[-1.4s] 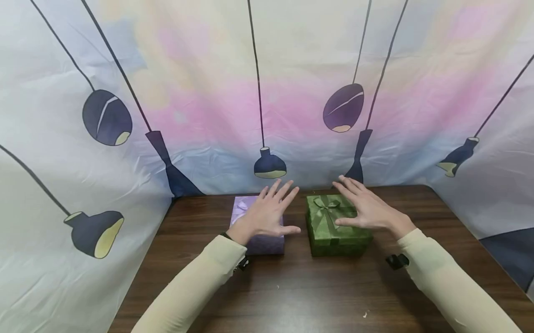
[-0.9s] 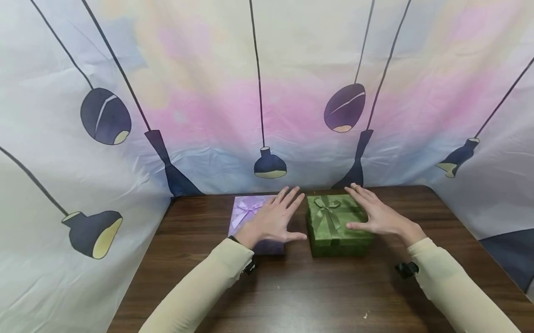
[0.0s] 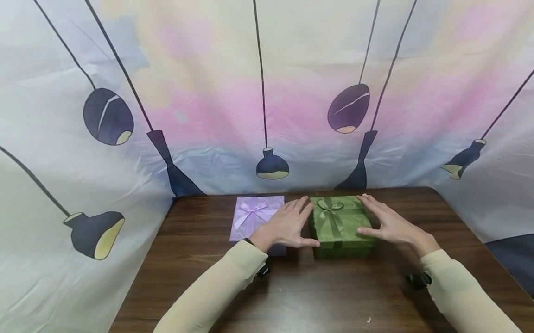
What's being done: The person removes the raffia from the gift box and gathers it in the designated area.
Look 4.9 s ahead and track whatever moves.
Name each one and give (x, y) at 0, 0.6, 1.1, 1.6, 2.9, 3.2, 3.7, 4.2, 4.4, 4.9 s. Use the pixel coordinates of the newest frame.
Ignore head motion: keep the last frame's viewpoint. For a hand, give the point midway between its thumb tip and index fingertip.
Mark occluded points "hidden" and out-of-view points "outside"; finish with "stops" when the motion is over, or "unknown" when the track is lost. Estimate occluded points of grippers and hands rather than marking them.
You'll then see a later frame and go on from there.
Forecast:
green gift box lid with bow: (341, 220) (341, 220) (341, 220) (342, 221) (342, 220) (342, 220) (341, 219) (342, 216) (343, 215) (349, 213)
right hand: (352, 214) (356, 217) (358, 221) (359, 224) (359, 224) (358, 224) (358, 222) (359, 219) (360, 219) (367, 217)

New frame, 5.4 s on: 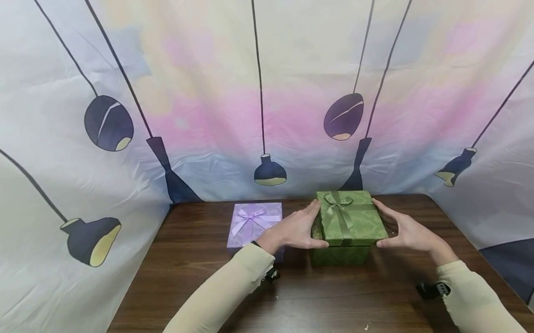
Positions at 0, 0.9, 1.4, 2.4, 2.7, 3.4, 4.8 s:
green gift box lid with bow: (351, 216) (356, 226) (359, 233) (362, 248) (364, 254) (362, 267) (364, 287)
left hand: (319, 221) (323, 232) (324, 239) (327, 255) (327, 261) (325, 273) (328, 297)
right hand: (369, 221) (378, 233) (384, 239) (394, 253) (396, 259) (395, 270) (395, 286)

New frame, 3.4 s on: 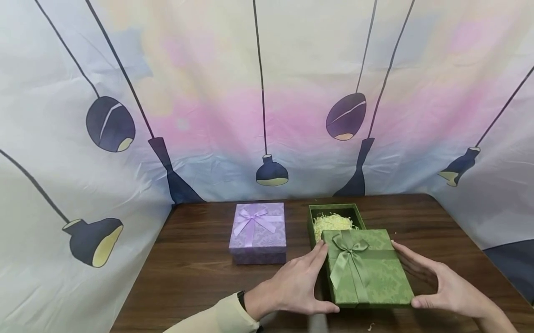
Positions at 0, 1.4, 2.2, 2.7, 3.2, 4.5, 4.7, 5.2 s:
green gift box lid with bow: (365, 267) (368, 288) (364, 299) (363, 301) (362, 304) stops
left hand: (328, 273) (331, 298) (327, 308) (325, 310) stops
right hand: (399, 271) (399, 287) (390, 292) (389, 295) (390, 300) (385, 304) stops

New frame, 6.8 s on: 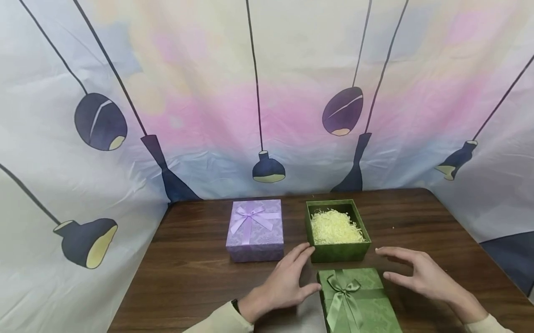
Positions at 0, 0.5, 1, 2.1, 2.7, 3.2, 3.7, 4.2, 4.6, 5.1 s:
pale yellow raffia bunch: (335, 228) (335, 228) (335, 228) (335, 228) (335, 228) (335, 228) (335, 228) (326, 229) (323, 232) (323, 234)
right hand: (374, 264) (362, 245) (352, 239) (335, 230) (326, 229) (321, 228) (317, 227) (315, 229) (311, 233) (311, 236)

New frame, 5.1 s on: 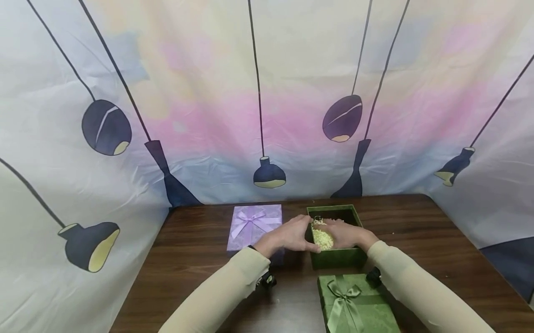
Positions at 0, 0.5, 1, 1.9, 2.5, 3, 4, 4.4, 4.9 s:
pale yellow raffia bunch: (324, 238) (323, 238) (324, 241) (325, 240) (325, 238) (324, 235) (324, 233) (328, 231) (332, 228)
right hand: (311, 240) (311, 242) (314, 244) (310, 248) (310, 244) (309, 239) (311, 236) (317, 231) (321, 226)

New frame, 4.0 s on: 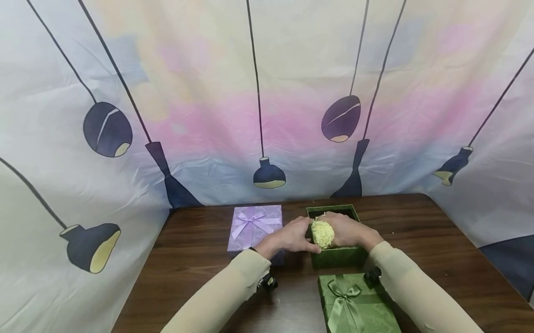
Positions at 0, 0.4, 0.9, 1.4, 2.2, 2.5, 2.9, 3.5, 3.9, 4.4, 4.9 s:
pale yellow raffia bunch: (324, 233) (328, 230) (332, 228) (337, 223) (345, 216) (350, 214) (360, 213) (369, 211) (379, 215) (385, 221) (384, 230)
right hand: (311, 236) (317, 231) (321, 226) (325, 221) (331, 211) (338, 207) (349, 205) (359, 203) (370, 205) (375, 211) (374, 222)

